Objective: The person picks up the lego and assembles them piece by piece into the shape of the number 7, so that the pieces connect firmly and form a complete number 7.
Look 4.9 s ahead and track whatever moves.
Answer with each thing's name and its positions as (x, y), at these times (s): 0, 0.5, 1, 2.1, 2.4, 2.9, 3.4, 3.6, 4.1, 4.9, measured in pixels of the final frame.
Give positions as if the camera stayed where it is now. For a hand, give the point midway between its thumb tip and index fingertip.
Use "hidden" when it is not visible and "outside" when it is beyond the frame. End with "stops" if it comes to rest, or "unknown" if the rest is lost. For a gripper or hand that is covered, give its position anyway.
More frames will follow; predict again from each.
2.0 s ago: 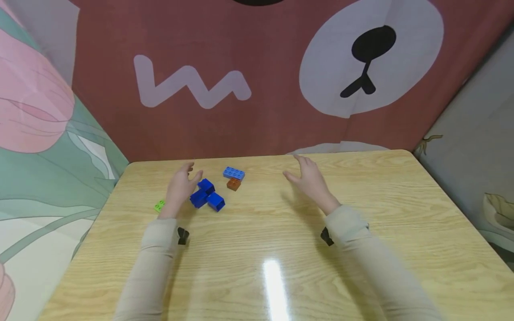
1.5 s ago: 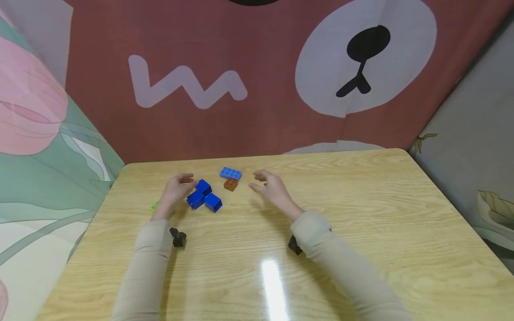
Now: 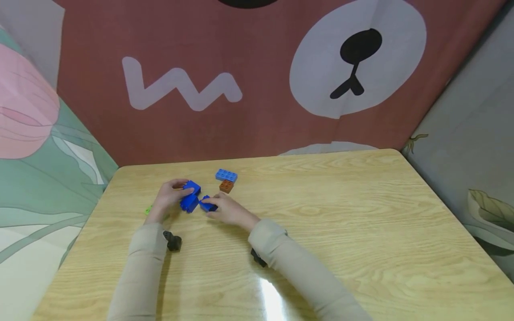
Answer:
dark blue square brick: (207, 204) (208, 203) (219, 205) (263, 195) stops
dark blue square brick: (192, 188) (193, 187) (195, 188) (223, 177) (235, 178) (250, 181) (260, 180) (262, 181) (265, 181) (266, 182)
left hand: (192, 184) (193, 184) (195, 185) (224, 175) (236, 176) (251, 180) (261, 179) (263, 180) stops
right hand: (205, 208) (209, 210) (223, 203) (267, 196) (269, 195) (267, 184) stops

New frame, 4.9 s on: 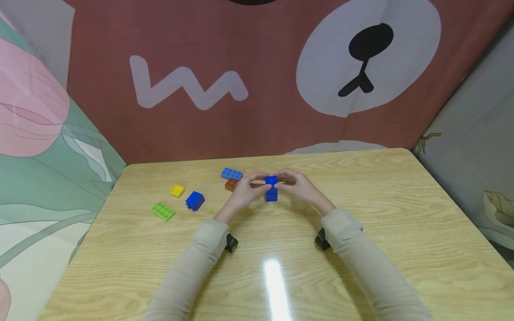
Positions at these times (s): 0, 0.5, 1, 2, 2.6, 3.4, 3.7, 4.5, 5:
dark blue square brick: (195, 201) (195, 201) (195, 201) (195, 201) (195, 201) (195, 201) (196, 201) (208, 186) (225, 178)
left hand: (272, 180) (272, 181) (273, 180) (253, 174) (205, 182) (198, 199) (198, 200) (207, 184) (226, 176)

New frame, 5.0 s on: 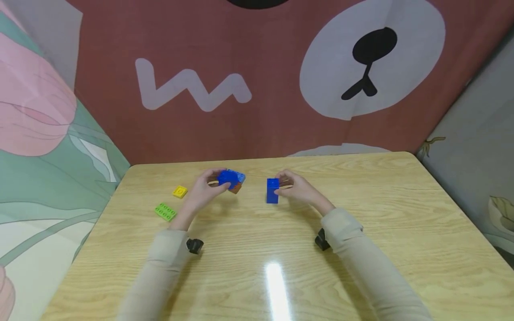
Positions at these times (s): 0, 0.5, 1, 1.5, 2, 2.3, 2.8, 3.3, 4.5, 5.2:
dark blue square brick: (228, 179) (245, 179) (257, 177) (268, 175) stops
left hand: (229, 177) (246, 176) (260, 175) (269, 171) (272, 171) (272, 170) (271, 170) (271, 171) (266, 172) (187, 177)
right hand: (277, 186) (276, 183) (271, 176) (273, 174) stops

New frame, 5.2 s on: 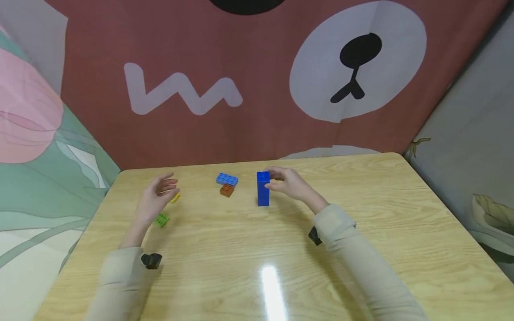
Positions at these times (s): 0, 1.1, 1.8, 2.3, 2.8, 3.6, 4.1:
lime green flat plate: (162, 219) (162, 219) (165, 216) (167, 218) (171, 218) (183, 202) (206, 185)
left hand: (179, 181) (153, 209) (161, 211) (166, 219) (168, 220) (182, 206) (204, 189)

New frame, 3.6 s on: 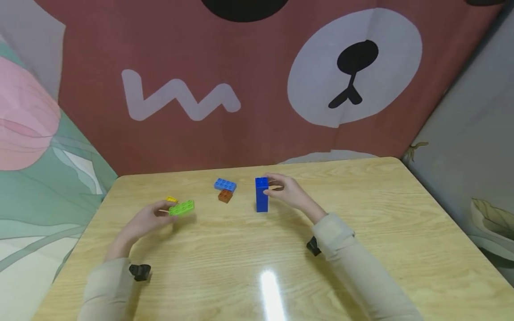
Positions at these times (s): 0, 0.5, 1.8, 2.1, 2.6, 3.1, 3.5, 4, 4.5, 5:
lime green flat plate: (181, 208) (205, 190) (252, 183) stops
left hand: (180, 211) (203, 194) (249, 184) (254, 186) (257, 188) (255, 189) (255, 189) (258, 190) (224, 180) (188, 186)

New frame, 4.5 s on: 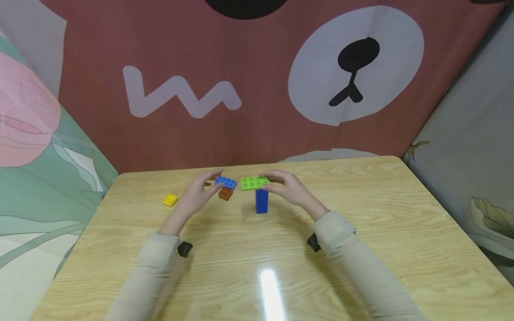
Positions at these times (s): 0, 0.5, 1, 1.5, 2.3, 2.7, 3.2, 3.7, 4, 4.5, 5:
dark blue square brick: (262, 209) (262, 209) (262, 209) (262, 209) (262, 209) (262, 209) (262, 208) (263, 207) (267, 205) (269, 205) (273, 204)
dark blue square brick: (262, 201) (262, 201) (262, 201) (262, 201) (262, 201) (262, 201) (262, 200) (265, 199) (268, 198) (271, 197) (273, 196)
dark blue square brick: (262, 193) (262, 193) (262, 193) (262, 193) (262, 193) (262, 193) (261, 192) (264, 190) (267, 189) (270, 189) (273, 188)
lime green flat plate: (255, 183) (255, 183) (255, 183) (255, 183) (255, 183) (255, 183) (256, 181) (259, 180) (263, 179) (265, 179) (268, 178)
small yellow lego piece: (169, 200) (169, 200) (169, 200) (171, 200) (177, 202) (186, 193) (210, 184) (233, 186) (239, 184) (244, 181) (245, 181)
left hand: (225, 178) (188, 184) (170, 192) (170, 201) (180, 204) (189, 195) (213, 186) (236, 187) (242, 186) (247, 183) (247, 183)
right hand: (262, 181) (262, 180) (262, 181) (262, 181) (262, 181) (262, 181) (262, 182) (265, 182) (269, 180) (272, 180) (275, 179)

